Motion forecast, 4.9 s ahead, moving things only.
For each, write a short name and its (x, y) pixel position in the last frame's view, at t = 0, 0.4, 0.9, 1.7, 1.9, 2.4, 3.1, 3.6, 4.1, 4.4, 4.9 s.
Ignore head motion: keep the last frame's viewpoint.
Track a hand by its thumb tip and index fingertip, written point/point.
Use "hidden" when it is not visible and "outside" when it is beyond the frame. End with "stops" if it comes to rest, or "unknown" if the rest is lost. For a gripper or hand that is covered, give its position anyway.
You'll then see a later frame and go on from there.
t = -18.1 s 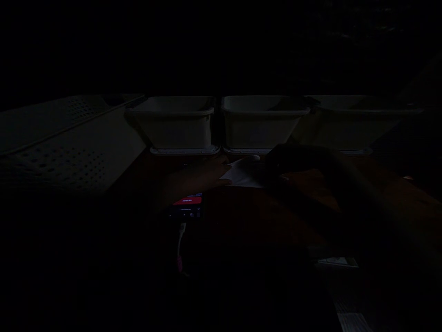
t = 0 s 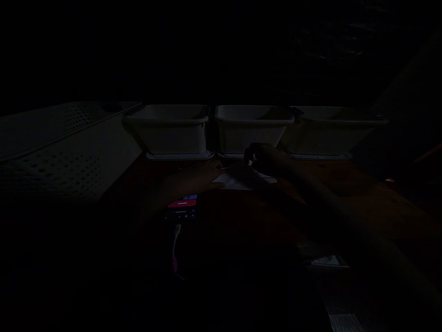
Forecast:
right hand: (256, 164)/(246, 165) (253, 160)/(244, 164) (252, 165)/(242, 166) (252, 165)/(242, 166) (253, 163)/(241, 166) (253, 163)/(242, 166) (244, 165)/(234, 168) (229, 175)/(223, 175) (228, 175)/(219, 170) (236, 163)/(229, 161) (250, 159)/(240, 161)

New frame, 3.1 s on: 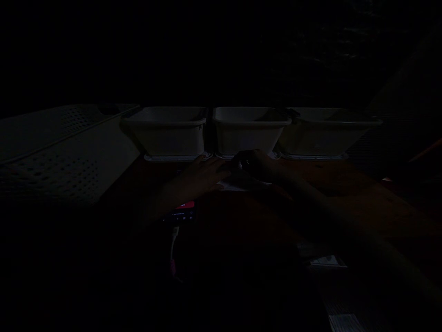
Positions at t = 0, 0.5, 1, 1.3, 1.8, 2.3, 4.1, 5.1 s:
white folded paper: (238, 182) (238, 174) (237, 174) (237, 179) (236, 181) (236, 182) (237, 185) (238, 163)
left hand: (219, 184)/(230, 174) (215, 184)/(225, 175) (216, 183)/(226, 172) (219, 183)/(226, 170) (221, 185)/(232, 174) (220, 185)/(232, 173) (222, 186)/(234, 170) (211, 161)/(226, 153)
right hand: (243, 166)/(232, 170) (227, 176)/(221, 176) (226, 176)/(217, 171) (234, 164)/(227, 162) (248, 160)/(238, 162) (247, 165)/(236, 162) (238, 171)/(236, 170) (252, 155)/(249, 155)

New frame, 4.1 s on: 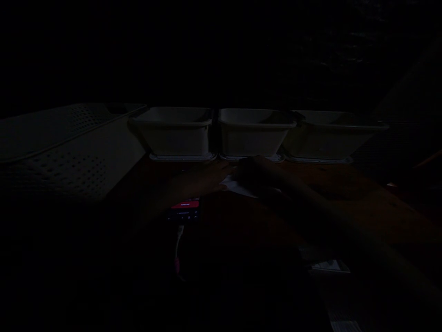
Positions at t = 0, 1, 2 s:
white folded paper: (240, 186) (242, 165) (238, 189)
left hand: (225, 186)/(238, 171) (215, 161)/(230, 154) (234, 184)/(231, 181)
right hand: (242, 172)/(239, 171) (255, 157)/(253, 156) (249, 179)/(243, 179)

